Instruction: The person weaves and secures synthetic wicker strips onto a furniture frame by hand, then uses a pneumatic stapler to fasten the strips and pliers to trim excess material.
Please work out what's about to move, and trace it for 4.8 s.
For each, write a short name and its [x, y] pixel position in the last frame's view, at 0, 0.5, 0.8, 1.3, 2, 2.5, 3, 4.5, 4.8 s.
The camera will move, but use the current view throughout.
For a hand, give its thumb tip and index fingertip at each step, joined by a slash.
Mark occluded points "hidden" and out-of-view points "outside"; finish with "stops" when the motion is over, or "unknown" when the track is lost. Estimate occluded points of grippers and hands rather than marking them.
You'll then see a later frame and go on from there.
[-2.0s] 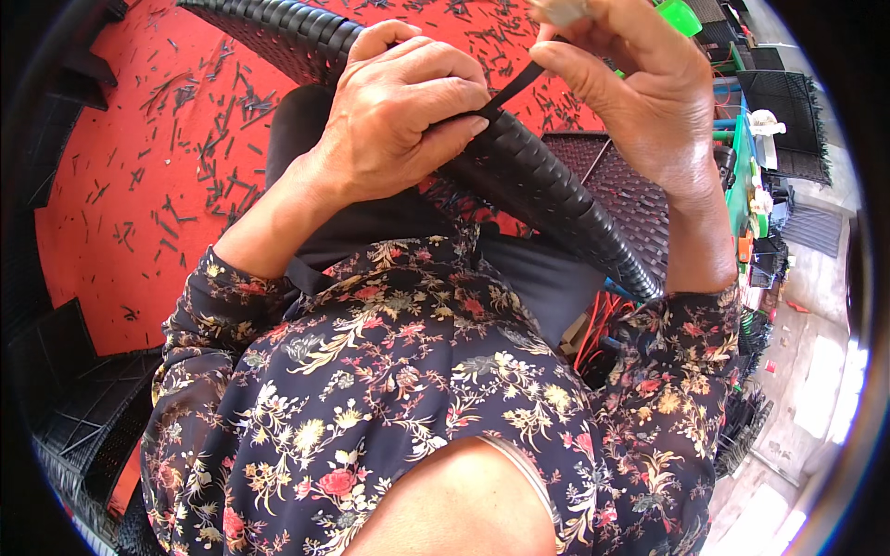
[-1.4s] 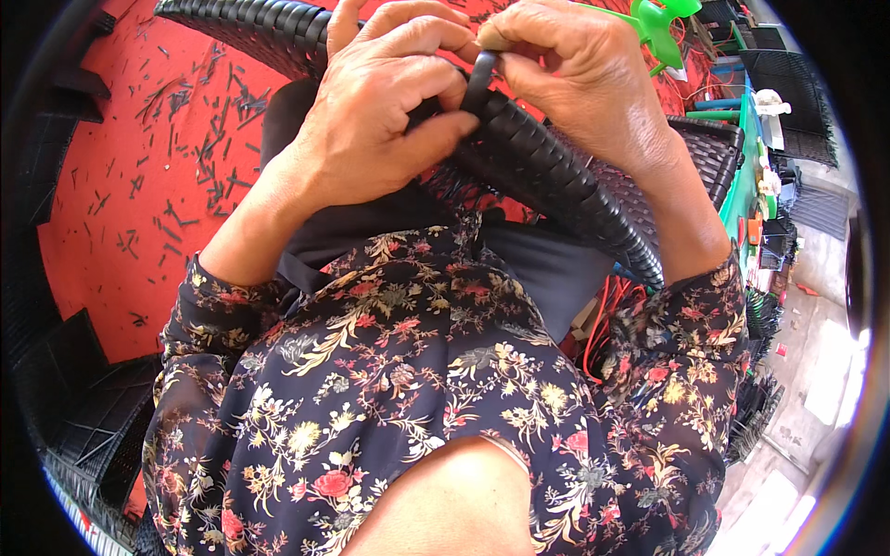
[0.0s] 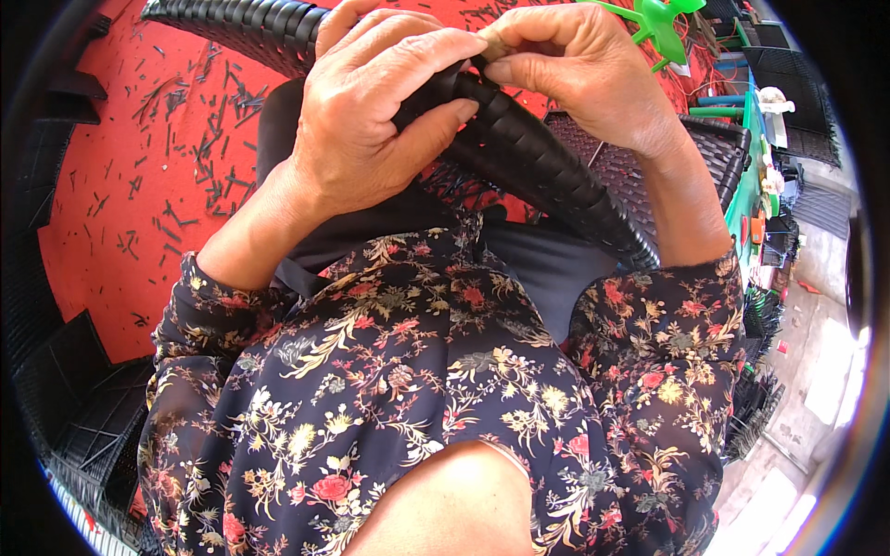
short black wicker strip: [477, 67] [479, 74] [475, 69] [475, 60] [496, 57] [474, 54] [475, 62] [472, 84] [470, 78]
left hand: [463, 111]/[480, 44] [458, 119]/[475, 48] [467, 118]/[473, 21] [466, 79]/[474, 57] [474, 89]/[476, 66] [446, 89]/[450, 70] [450, 98]/[443, 78] [449, 114]/[485, 59] [446, 116]/[474, 50]
right hand: [495, 79]/[473, 69] [499, 79]/[488, 71] [504, 55]/[490, 50] [501, 52]/[498, 51] [511, 66]/[498, 50] [479, 73]/[458, 41] [500, 64]/[482, 40] [505, 84]/[473, 67] [506, 58]/[480, 35]

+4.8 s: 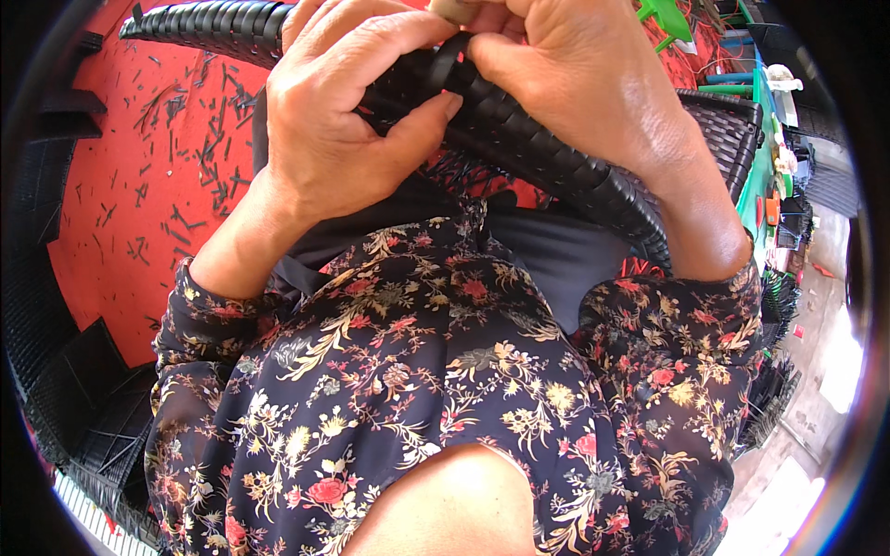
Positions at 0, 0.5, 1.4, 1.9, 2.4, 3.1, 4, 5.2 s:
black woven wicker panel: [476, 118] [467, 120] [486, 121] [473, 114] [471, 129] [470, 148] [505, 121] [526, 107]
short black wicker strip: [448, 58] [442, 57] [474, 61] [483, 48] [501, 90] [504, 101] hidden hidden
left hand: [428, 101]/[447, 27] [408, 88]/[445, 37] [441, 96]/[482, 37] [447, 79]/[490, 19] [468, 88]/[516, 43] [473, 96]/[516, 52] [550, 58]/[579, 24] [541, 51]/[572, 10]
right hand: [485, 32]/[454, 11] [463, 59]/[432, 38] [493, 55]/[483, 49] [499, 83]/[490, 52] [511, 149]/[508, 127] [516, 102]/[511, 94] [552, 93]/[595, 30] [572, 33]/[577, 23]

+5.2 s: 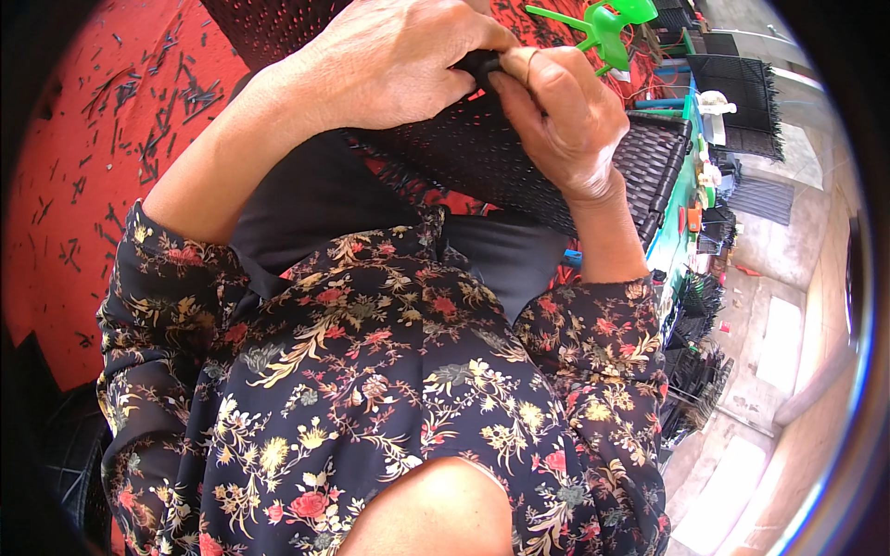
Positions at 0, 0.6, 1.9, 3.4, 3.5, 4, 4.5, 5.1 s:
black woven wicker panel: [445, 139] [412, 153] [405, 161] [428, 152] [430, 151] [399, 146] [376, 169] [371, 180]
left hand: [466, 86]/[502, 47] [432, 100]/[460, 55] [402, 96]/[439, 60] [400, 117]/[443, 57] [399, 117]/[443, 57] [358, 136]/[403, 72] [325, 161]/[363, 102] [327, 193]/[354, 123]
right hand: [498, 69]/[504, 60] [460, 100]/[453, 85] [451, 91]/[451, 76] [462, 65]/[461, 56] [454, 57]/[452, 50] [398, 137]/[359, 131] [367, 176]/[343, 163] [349, 150]/[311, 136]

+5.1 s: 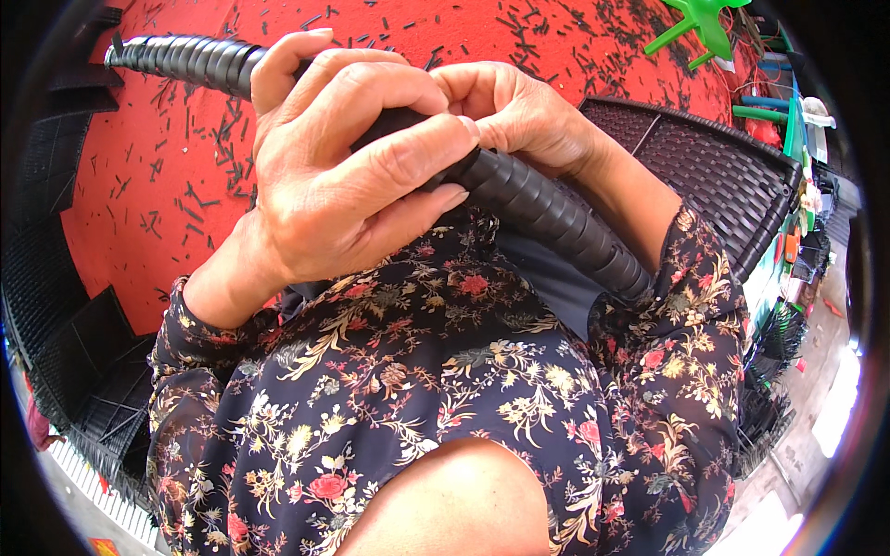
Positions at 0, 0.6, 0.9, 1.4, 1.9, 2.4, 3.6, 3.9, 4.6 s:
black woven wicker panel: [480, 178] [472, 171] [470, 168] [473, 162] [451, 142] [473, 157] [437, 104] [511, 150] [425, 114]
left hand: [433, 187]/[462, 122] [444, 173]/[458, 103] [448, 177]/[459, 103] [453, 177]/[435, 106] [442, 163]/[445, 64] [469, 166]/[468, 75] [448, 144]/[459, 18] [469, 148]/[490, 32] [402, 119]/[340, 25]
right hand: [457, 143]/[416, 122] [423, 132]/[383, 96] [412, 139]/[381, 104] [445, 82]/[416, 79] [447, 115]/[454, 158] [469, 118]/[479, 143] [450, 91]/[462, 79] [464, 114]/[427, 109] [444, 92]/[488, 109]

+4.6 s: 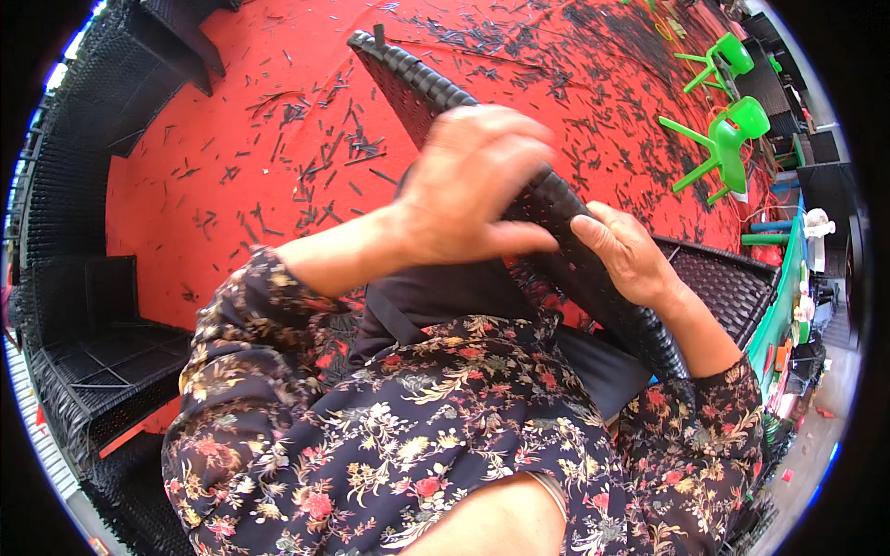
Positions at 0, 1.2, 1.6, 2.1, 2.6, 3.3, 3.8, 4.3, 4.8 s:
black woven wicker panel: [545, 229] [527, 190] [539, 203] [627, 211] [643, 203] [647, 188] [647, 178] [663, 181] [670, 216]
left hand: [543, 228]/[545, 148] [414, 24]/[436, 23] [353, 27]/[355, 26] outside [483, 12]/outside [441, 143]/[442, 147] [437, 140]/[437, 130] [467, 115]/[469, 116] [420, 118]/[421, 125]
right hand: [573, 219]/[583, 238] [625, 233]/[623, 247] [628, 229]/[634, 242] [766, 250]/[732, 223] [827, 292]/[816, 262] [835, 299]/[825, 270] [842, 292]/[841, 266] unknown

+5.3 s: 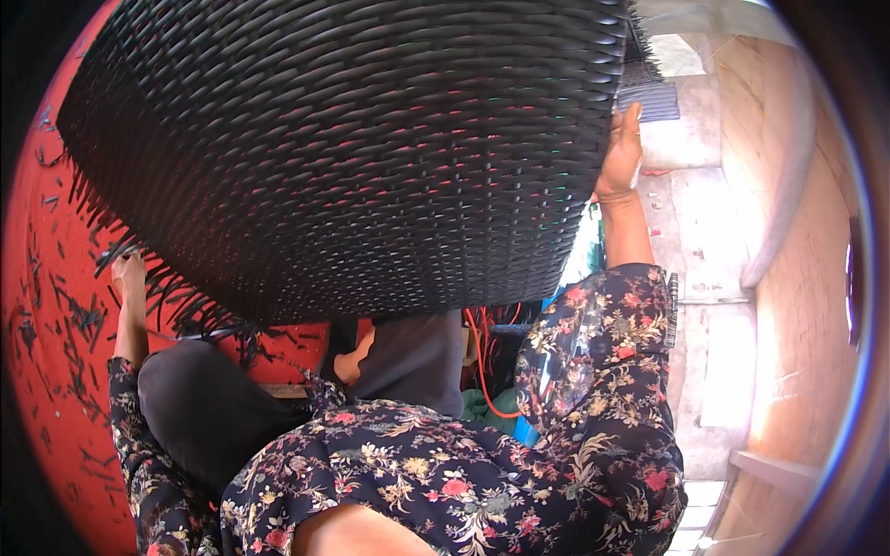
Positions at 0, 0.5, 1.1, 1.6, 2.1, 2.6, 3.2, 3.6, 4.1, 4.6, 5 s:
black woven wicker panel: [348, 167] [316, 135] [281, 177] [288, 274] [302, 328] [312, 331] [322, 221] [322, 218] [336, 180] [349, 175] [361, 176]
left hand: [132, 248]/[136, 256] [129, 285]/[131, 295] [133, 315]/[137, 324] [185, 326]/[186, 337] [175, 366]/[176, 378] [169, 382]/[170, 394] [119, 285]/[115, 295] [127, 279]/[123, 290] [144, 271]/[147, 281] [167, 280]/[166, 291] [171, 257]/[169, 245]
right hand: [634, 103]/[579, 87] [563, 102]/[517, 72] [432, 254]/[431, 147] [406, 347]/[410, 227] [405, 394]/[412, 274] [415, 405]/[400, 314] [486, 204]/[444, 223] [522, 172]/[482, 161] [581, 142]/[554, 128] [597, 145]/[569, 131] [621, 153]/[596, 133]

